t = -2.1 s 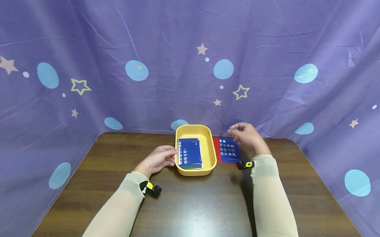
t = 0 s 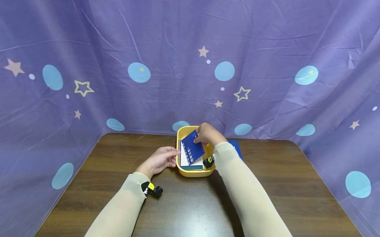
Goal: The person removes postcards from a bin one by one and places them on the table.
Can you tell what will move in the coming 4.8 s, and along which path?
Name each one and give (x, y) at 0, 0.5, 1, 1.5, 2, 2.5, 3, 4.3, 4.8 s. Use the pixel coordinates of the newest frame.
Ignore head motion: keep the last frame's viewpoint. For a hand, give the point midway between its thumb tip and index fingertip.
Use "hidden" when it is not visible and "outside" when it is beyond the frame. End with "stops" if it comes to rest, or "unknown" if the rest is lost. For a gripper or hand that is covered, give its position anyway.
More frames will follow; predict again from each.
blue postcard with two lines of white text: (192, 147) (204, 138) (231, 136) (244, 141) (238, 148) (236, 151) (235, 151) (238, 153) (238, 153)
right hand: (192, 138) (203, 131) (230, 130) (241, 136) (237, 143) (237, 148) (237, 148) (214, 133) (190, 139)

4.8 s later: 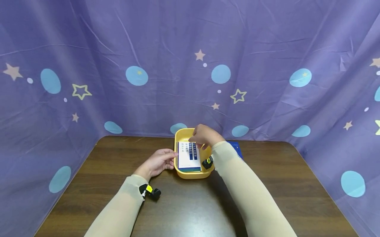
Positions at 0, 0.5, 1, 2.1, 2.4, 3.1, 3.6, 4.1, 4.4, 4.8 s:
white postcard with blue text stripes: (189, 155) (189, 155) (189, 154) (228, 137) (238, 144) (237, 151) stops
right hand: (188, 141) (186, 150) (190, 147) (229, 130) (238, 137) (236, 147) (238, 150) (239, 150) (238, 150) (237, 147)

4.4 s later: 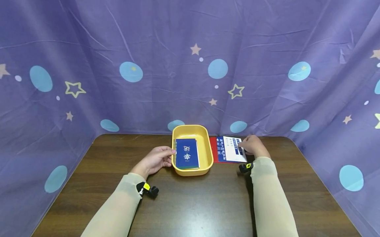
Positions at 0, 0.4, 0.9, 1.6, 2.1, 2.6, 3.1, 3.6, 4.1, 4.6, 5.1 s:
blue postcard with two large characters (幸运): (186, 153) (186, 153) (186, 153) (186, 153) (184, 154) (184, 154) (185, 150) (189, 145) (200, 140) (210, 136) (230, 135)
right hand: (237, 146) (236, 144) (219, 134) (184, 141) (183, 148) (184, 147) (187, 140) (190, 137) (200, 133) (211, 129) (230, 128)

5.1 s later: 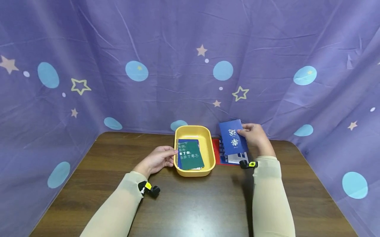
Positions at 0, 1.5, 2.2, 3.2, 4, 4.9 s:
blue postcard with two large characters (幸运): (233, 137) (239, 150) (238, 151) stops
right hand: (233, 130) (242, 148) (241, 148) (234, 135) (193, 137) (187, 149)

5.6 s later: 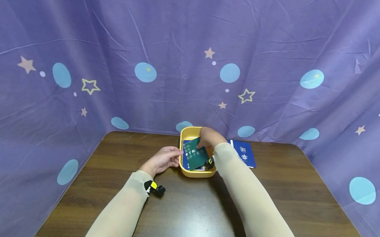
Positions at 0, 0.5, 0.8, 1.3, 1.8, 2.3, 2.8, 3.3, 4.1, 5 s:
green postcard with white text: (195, 153) (206, 142) (215, 142) (239, 137) (253, 145) (250, 151) (249, 152) (246, 153) (248, 153) (249, 150)
right hand: (195, 145) (205, 134) (214, 134) (237, 130) (252, 137) (248, 144) (246, 147) (243, 148) (243, 148) (205, 137)

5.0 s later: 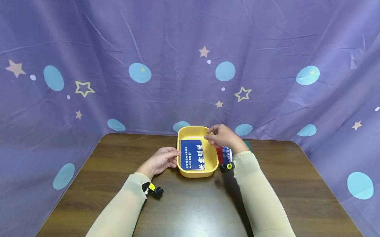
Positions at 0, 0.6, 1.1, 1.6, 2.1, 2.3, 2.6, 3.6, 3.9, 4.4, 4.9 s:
blue postcard with four large characters (保持温柔): (192, 155) (192, 155) (192, 155) (195, 150) (200, 146) (210, 140) (223, 137) (248, 150) (246, 151) stops
right hand: (202, 136) (192, 147) (190, 151) (194, 141) (197, 138) (209, 132) (223, 130) (247, 144) (246, 147) stops

